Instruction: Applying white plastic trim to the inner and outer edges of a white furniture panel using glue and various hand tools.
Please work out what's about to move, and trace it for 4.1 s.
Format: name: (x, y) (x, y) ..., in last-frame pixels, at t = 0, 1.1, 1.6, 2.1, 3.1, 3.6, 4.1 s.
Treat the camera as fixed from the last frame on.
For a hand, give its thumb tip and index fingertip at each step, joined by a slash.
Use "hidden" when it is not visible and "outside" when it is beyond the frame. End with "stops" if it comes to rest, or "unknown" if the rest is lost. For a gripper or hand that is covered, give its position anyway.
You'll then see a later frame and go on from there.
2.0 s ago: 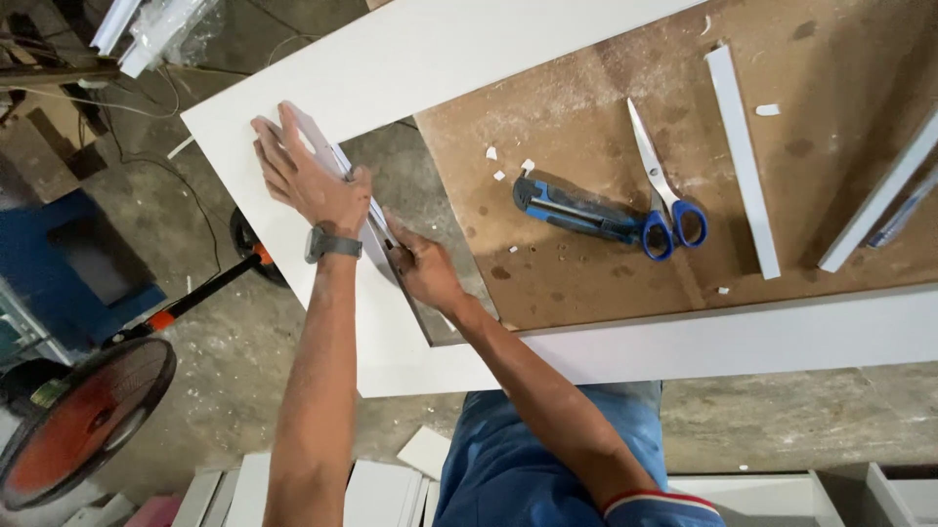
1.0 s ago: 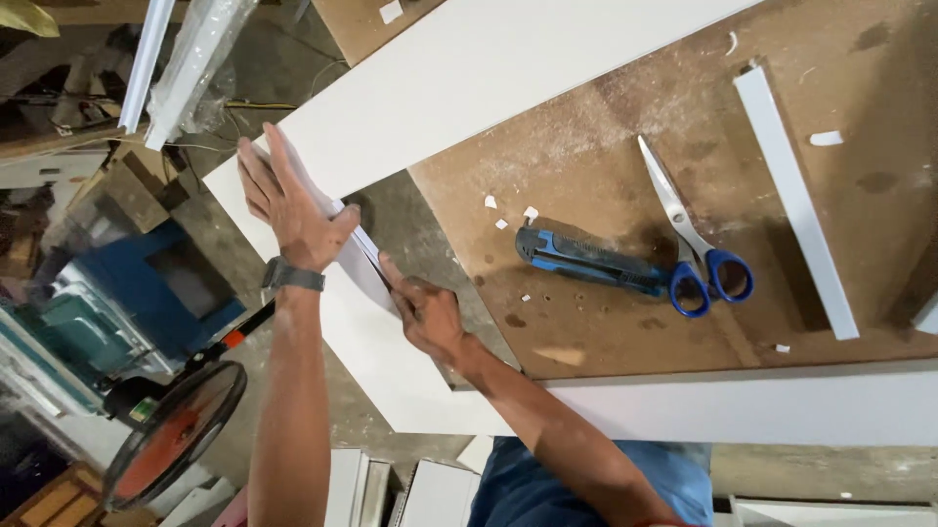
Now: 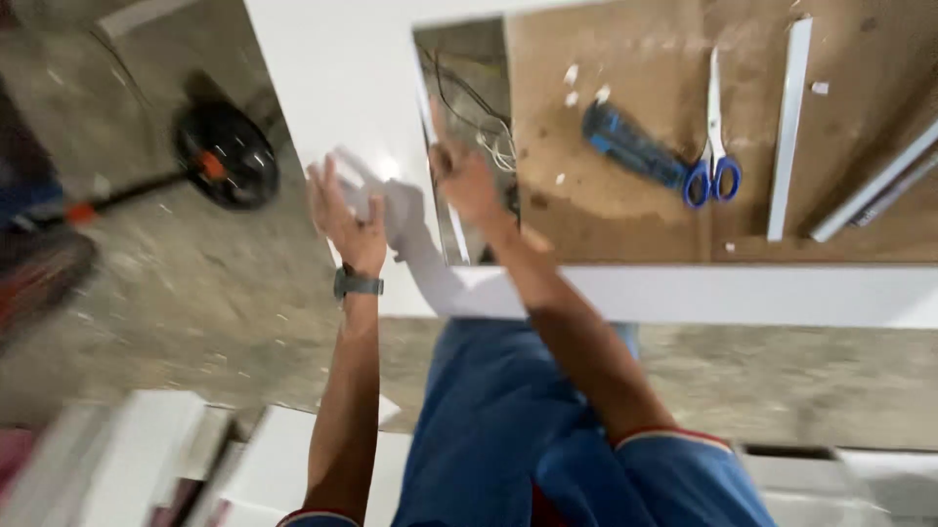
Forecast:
short white plastic trim strip: (441, 168) (462, 146) (434, 172) stops
left hand: (382, 200)/(333, 164) (377, 283)/(349, 271) (453, 282)/(451, 267) (462, 271)/(451, 267) (472, 278)/(453, 278) (469, 276)/(455, 277) (469, 275)/(463, 281)
right hand: (434, 155)/(437, 137) (471, 222)/(477, 224) (437, 239)/(447, 225) (439, 224)/(453, 223) (445, 219)/(456, 218) stops

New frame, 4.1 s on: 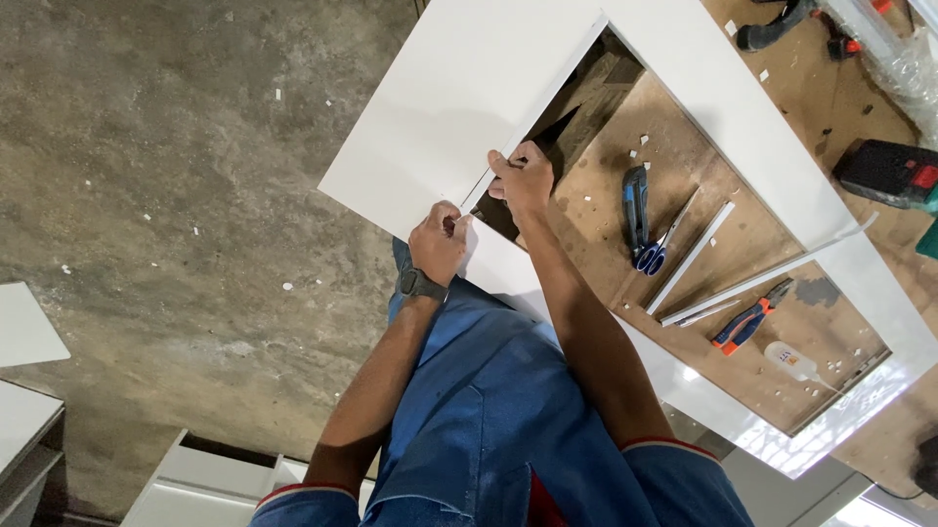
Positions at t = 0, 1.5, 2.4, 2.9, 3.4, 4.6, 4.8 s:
short white plastic trim strip: (531, 117) (546, 109) (461, 119) (424, 189) (436, 210) (458, 218) (455, 214)
blue-handled scissors: (661, 242) (661, 242) (661, 242) (661, 242) (657, 238) (624, 295) (620, 291)
left hand: (468, 215)/(455, 217) (474, 113)/(492, 95) (482, 148)/(482, 146) (513, 207)/(502, 205) (535, 201)/(532, 197) (574, 224)/(568, 223) (575, 222)/(565, 224)
right hand: (491, 151)/(508, 164) (501, 144)/(510, 154) (545, 209)/(534, 192) (583, 204)/(581, 190) (599, 250)/(645, 232) (566, 284)/(548, 257) (565, 280)/(546, 259)

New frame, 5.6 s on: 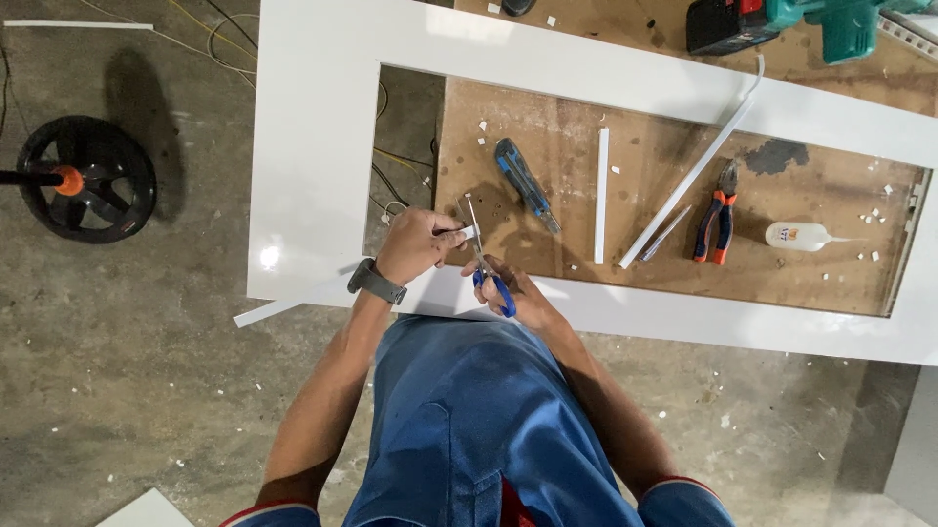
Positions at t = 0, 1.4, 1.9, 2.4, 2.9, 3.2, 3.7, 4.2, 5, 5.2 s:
short white plastic trim strip: (359, 275) (352, 272) (351, 271) (351, 269) (347, 267) (343, 265) (344, 263) (344, 261) (342, 256) (350, 258)
blue-handled scissors: (485, 263) (477, 264) (477, 264) (477, 263) (477, 261) (478, 263) (479, 263) (481, 263) (480, 278) (538, 227)
left hand: (463, 236)/(462, 243) (462, 233)/(463, 235) (463, 233)/(464, 232) (462, 232)/(463, 229) (462, 231)/(463, 231) (462, 232)/(459, 238) (463, 233)/(460, 238) (460, 233)/(459, 240) (458, 233)/(460, 232) (460, 232)/(466, 223)
right hand: (478, 278)/(465, 276) (478, 278)/(463, 279) (475, 279)/(465, 274) (471, 279)/(463, 273) (479, 279)/(462, 276) (482, 281)/(460, 279) (477, 281)/(464, 286) (472, 281)/(466, 287) (469, 277)/(470, 280) (517, 226)/(536, 228)

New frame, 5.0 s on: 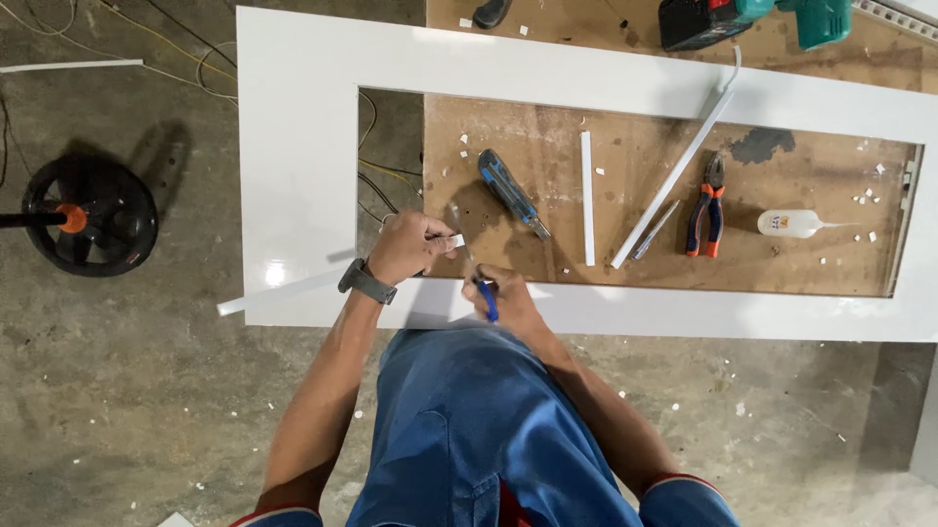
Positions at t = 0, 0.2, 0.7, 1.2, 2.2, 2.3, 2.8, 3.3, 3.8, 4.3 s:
short white plastic trim strip: (342, 274) (349, 275) (396, 265) (307, 213) (377, 236) (376, 240) (387, 196) (379, 180) (376, 173) (372, 166)
blue-handled scissors: (481, 283) (538, 226) (545, 207) (555, 203) stops
left hand: (454, 240)/(455, 239) (454, 239)/(460, 230) (432, 230)/(447, 215) (192, 152)/(202, 154) (290, 301)/(300, 300) (305, 305)/(316, 301) (367, 299)/(373, 289) (367, 292)/(360, 279) (319, 294)/(315, 278) (277, 236)/(230, 225)
right hand: (470, 283)/(473, 285) (517, 227)/(537, 226) (522, 234)/(560, 232) (389, 264)/(393, 240) (376, 225)/(376, 229) (373, 229)/(373, 231) (376, 220)/(383, 199) (374, 206)/(384, 170) (375, 199)/(383, 155) (365, 195)/(379, 153)

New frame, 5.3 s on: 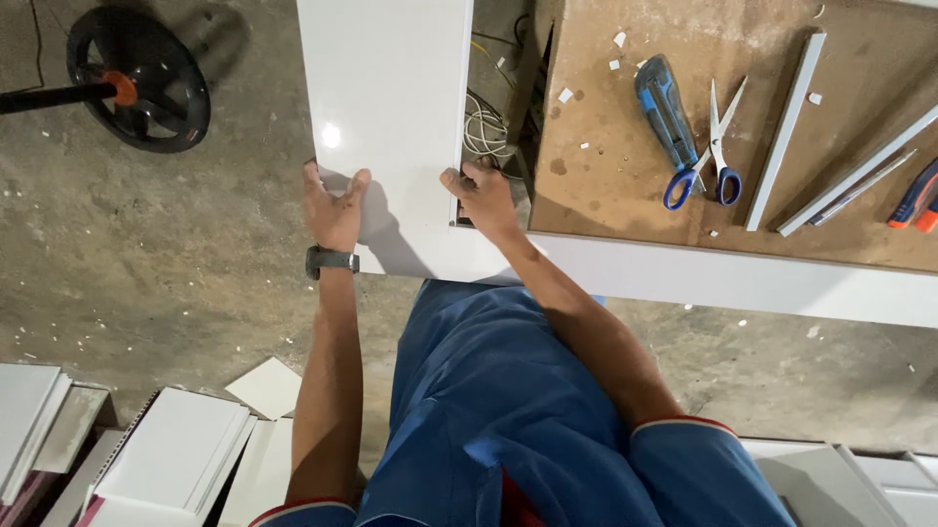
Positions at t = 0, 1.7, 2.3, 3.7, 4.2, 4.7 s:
short white plastic trim strip: (462, 102) (445, 102) (449, 94) (432, 92) (443, 86) (443, 83)
right hand: (440, 176)/(445, 177) (441, 207)/(452, 149) (436, 199)/(446, 205) (439, 212)/(442, 197) (449, 211)/(446, 196) (450, 207)/(448, 196)

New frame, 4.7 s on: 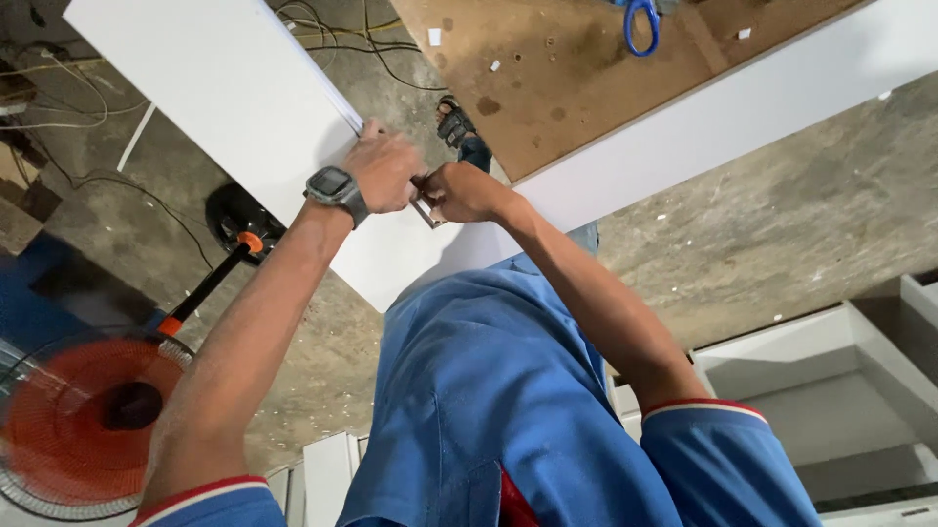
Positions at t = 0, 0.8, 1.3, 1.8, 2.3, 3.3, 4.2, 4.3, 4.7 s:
short white plastic trim strip: (347, 111) (333, 118) (336, 121) (362, 121) (362, 116) (359, 88) (357, 99) (365, 95) (365, 85)
left hand: (405, 189)/(413, 185) (398, 202)/(409, 197) (399, 203)/(403, 198) (412, 201)/(413, 200) (399, 203)/(407, 203) (373, 184)/(354, 134) (342, 249)/(340, 243) (345, 249)/(341, 244) (355, 247)/(348, 245)
right hand: (434, 211)/(430, 200) (425, 224)/(440, 225) (442, 231)/(438, 224) (453, 225)/(449, 216) (437, 220)/(434, 210) (436, 222)/(427, 200) (430, 229)/(421, 206) (432, 229)/(421, 207) (441, 227)/(429, 206)

